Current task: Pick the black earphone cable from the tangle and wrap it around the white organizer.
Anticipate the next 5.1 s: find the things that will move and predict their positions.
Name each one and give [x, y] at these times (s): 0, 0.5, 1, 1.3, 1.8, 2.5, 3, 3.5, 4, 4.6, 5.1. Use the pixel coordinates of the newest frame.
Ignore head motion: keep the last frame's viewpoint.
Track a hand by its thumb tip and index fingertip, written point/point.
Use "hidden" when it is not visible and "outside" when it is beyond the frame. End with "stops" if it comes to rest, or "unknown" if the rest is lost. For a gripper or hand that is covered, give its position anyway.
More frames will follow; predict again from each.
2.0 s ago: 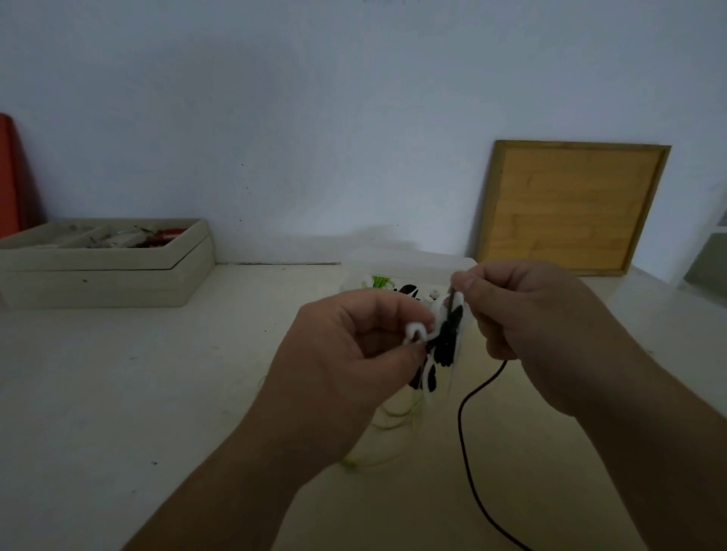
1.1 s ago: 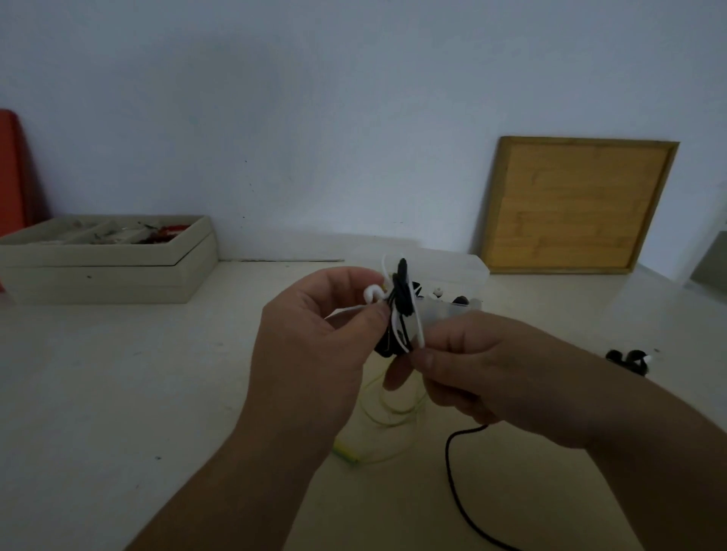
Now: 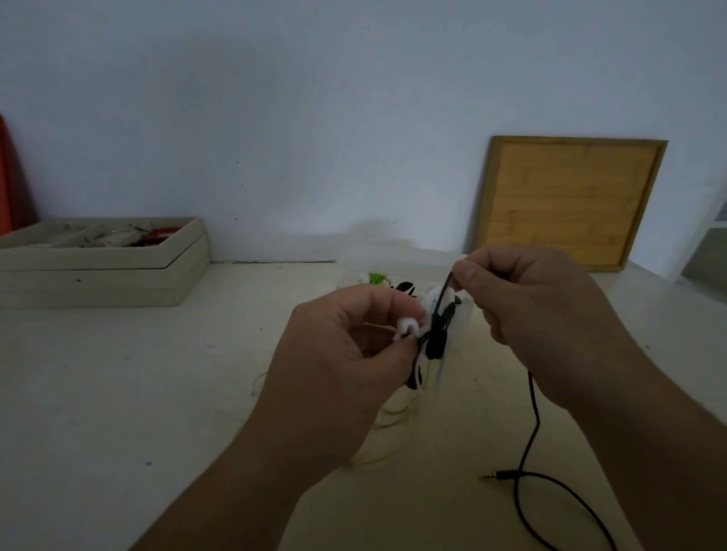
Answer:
black earphone cable: [437, 336] [394, 298] [412, 328] [430, 345] [437, 346] [365, 297] [408, 340] [433, 339] [360, 290] [381, 301] [394, 309]
white cable organizer: [423, 334] [387, 307] [399, 324] [416, 338] [425, 342] [359, 303] [396, 333] [420, 338] [354, 297] [375, 308] [381, 309]
left hand: [416, 336]/[429, 320] [381, 302]/[381, 288] [387, 329]/[403, 319] [408, 347]/[425, 335] [420, 349]/[429, 332] [361, 299]/[354, 285] [396, 343]/[406, 323] [415, 345]/[423, 326] [351, 289]/[349, 280] [371, 302]/[371, 294] [381, 311]/[387, 300]
right hand: [457, 259]/[447, 292] [396, 341]/[389, 384] [430, 292]/[431, 325] [425, 292]/[432, 304] [440, 287]/[436, 307] [396, 340]/[395, 388] [420, 335]/[423, 359] [439, 287]/[436, 320] [385, 347]/[374, 381] [385, 347]/[389, 402] [407, 340]/[412, 384]

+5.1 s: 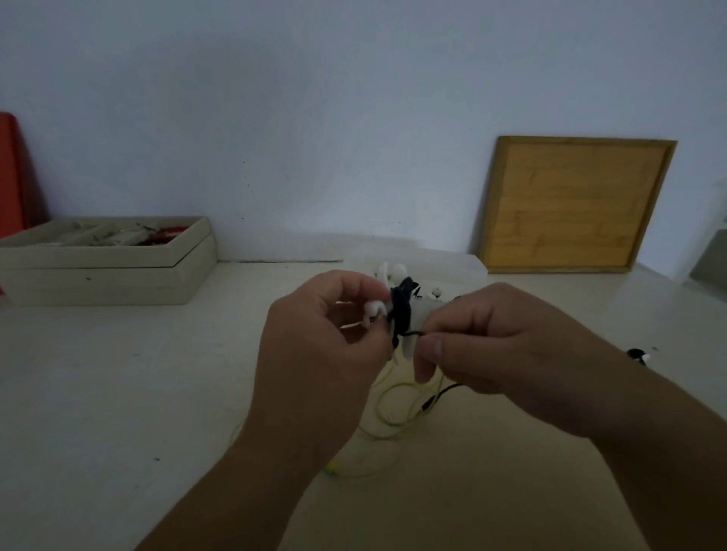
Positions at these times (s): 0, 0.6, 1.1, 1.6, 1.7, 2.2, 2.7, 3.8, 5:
black earphone cable: [401, 309] [451, 367] [443, 328] [382, 300] [386, 302] [413, 352] [428, 333] [418, 326] [414, 349]
white cable organizer: [389, 309] [435, 353] [433, 328] [376, 306] [378, 310] [404, 334] [413, 323] [403, 315] [413, 338]
left hand: [388, 311]/[395, 300] [428, 365]/[445, 351] [421, 334]/[430, 321] [375, 300]/[375, 294] [374, 303]/[380, 297] [408, 337]/[416, 314] [411, 328]/[422, 291] [420, 341]/[424, 310] [430, 365]/[424, 336]
right hand: [415, 340]/[419, 384] [462, 266]/[456, 305] [446, 273]/[440, 315] [392, 354]/[382, 386] [391, 362]/[383, 396] [408, 321]/[430, 356] [430, 287]/[427, 310] [459, 294]/[451, 296] [453, 290]/[453, 288]

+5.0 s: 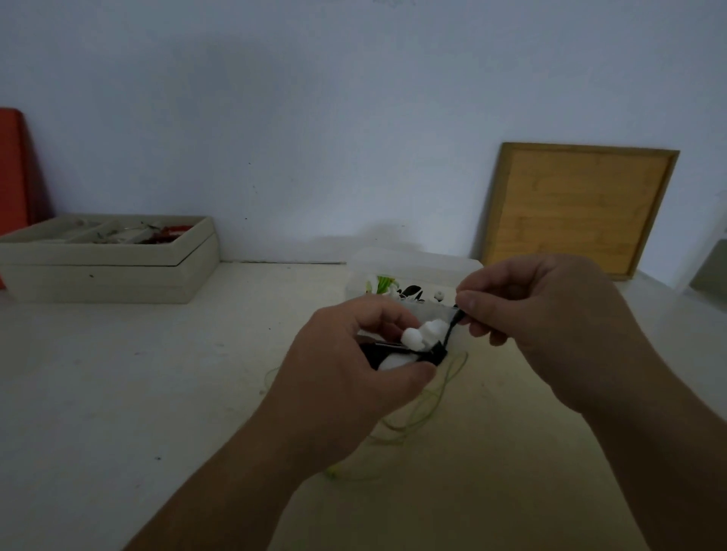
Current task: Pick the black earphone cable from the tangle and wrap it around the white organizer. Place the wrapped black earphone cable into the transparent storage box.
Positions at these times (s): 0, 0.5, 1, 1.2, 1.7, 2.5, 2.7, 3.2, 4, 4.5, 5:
black earphone cable: [418, 353] [408, 360] [376, 317] [373, 314] [393, 317] [404, 338] [403, 337] [397, 341] [390, 329] [405, 310] [417, 294]
white cable organizer: [417, 342] [420, 360] [383, 310] [378, 303] [387, 310] [404, 330] [402, 330] [398, 334] [381, 327] [425, 258] [436, 293]
left hand: [433, 369]/[428, 340] [441, 376]/[426, 354] [402, 301]/[363, 324] [398, 307]/[356, 313] [397, 294]/[379, 311] [400, 335]/[402, 323] [397, 336]/[400, 323] [384, 337]/[395, 296] [400, 334]/[392, 303] [424, 276]/[429, 249] [454, 325]/[447, 276]
right hand: [457, 295]/[457, 293] [417, 320]/[416, 319] [405, 304]/[407, 292] [398, 318]/[399, 301] [405, 318]/[402, 309] [418, 343]/[423, 317] [413, 340]/[419, 317] [413, 342]/[418, 326] [481, 302]/[466, 261] [477, 312]/[469, 234] [494, 300]/[471, 295]

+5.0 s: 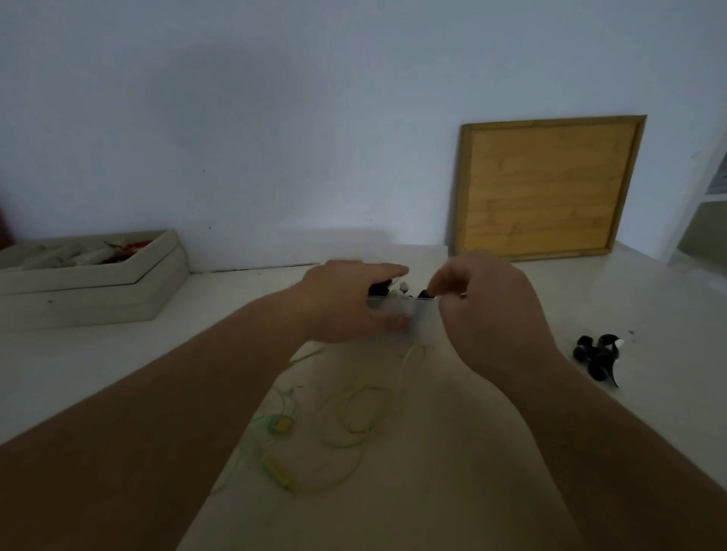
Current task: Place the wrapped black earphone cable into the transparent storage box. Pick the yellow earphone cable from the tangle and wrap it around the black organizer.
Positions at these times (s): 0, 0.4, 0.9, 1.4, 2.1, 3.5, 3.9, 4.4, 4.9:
yellow earphone cable: [333, 425] [333, 425] [313, 409] [284, 394] [294, 344] [335, 369] [317, 377] [352, 337] [478, 378]
left hand: [413, 319]/[407, 268] [277, 287]/[303, 274] [292, 386]/[293, 388] [215, 287]/[235, 317] [162, 265]/[148, 319] [301, 356]/[303, 312] [276, 295]/[340, 358] [256, 305]/[241, 368] [339, 357]/[356, 353]
right hand: [450, 290]/[426, 287] [410, 307]/[392, 315] [403, 385]/[382, 379] [421, 321]/[389, 301] [387, 308]/[369, 326] [379, 278]/[373, 317] [398, 263]/[383, 297] [483, 234]/[477, 256] [563, 302]/[570, 310]

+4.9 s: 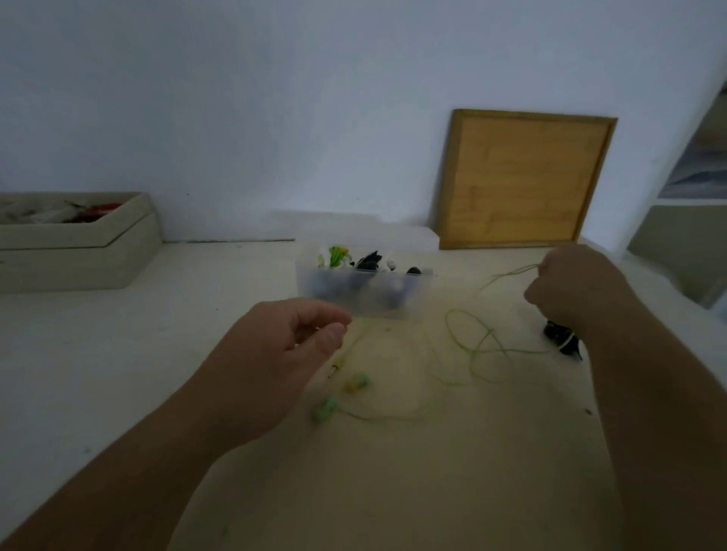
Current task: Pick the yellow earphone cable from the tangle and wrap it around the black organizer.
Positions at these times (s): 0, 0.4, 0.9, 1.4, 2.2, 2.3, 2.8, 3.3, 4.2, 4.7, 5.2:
yellow earphone cable: [460, 352] [460, 359] [373, 362] [383, 353] [368, 352] [367, 352] [368, 360] [387, 322] [399, 304] [352, 301] [362, 278]
black cable organizer: [563, 339] [535, 342] [272, 342] [274, 287] [289, 294] [291, 295] [290, 311] [244, 270] [252, 291] [263, 303] [292, 308]
left hand: [337, 324]/[355, 321] [320, 315]/[328, 306] [324, 288]/[354, 305] [286, 281]/[295, 261] [311, 277]/[313, 275] [317, 279]/[317, 270] [353, 325]/[347, 293] [289, 271]/[281, 246] [287, 294]/[285, 274] [316, 312]/[320, 288] [321, 323]/[335, 294]
right hand: [540, 284]/[546, 291] [518, 308]/[516, 302] [339, 357]/[362, 319] [376, 276]/[388, 317] [354, 285]/[354, 304] [351, 283]/[352, 306] [342, 289]/[344, 327] [430, 201]/[421, 241] [492, 247]/[492, 255] [333, 315]/[338, 340] [375, 253]/[348, 285]

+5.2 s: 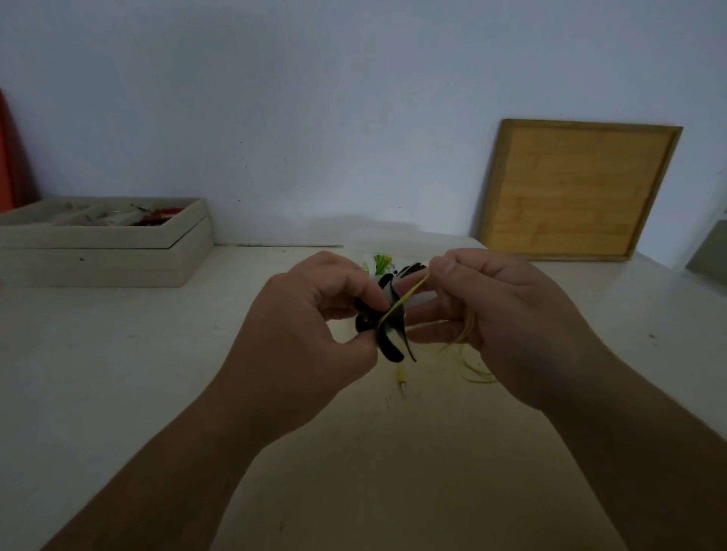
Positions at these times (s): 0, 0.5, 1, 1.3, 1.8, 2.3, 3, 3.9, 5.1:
yellow earphone cable: [418, 290] [417, 291] [427, 302] [428, 303] [423, 310] [430, 317] [375, 328] [387, 305] [435, 343]
black cable organizer: [387, 322] [389, 322] [405, 336] [411, 337] [408, 350] [415, 348] [350, 294] [377, 296] [413, 357]
left hand: [377, 332]/[392, 304] [388, 317]/[396, 299] [396, 342]/[404, 309] [403, 346]/[410, 311] [425, 365]/[450, 281] [404, 352]/[422, 290] [353, 299]/[341, 259] [371, 310]/[370, 258] [416, 370]/[437, 289]
right hand: [431, 265]/[402, 295] [440, 261]/[432, 307] [440, 255]/[442, 297] [439, 259]/[434, 296] [433, 264]/[426, 294] [439, 267]/[439, 305] [386, 340]/[375, 376] [389, 353]/[386, 390] [429, 280]/[425, 296]

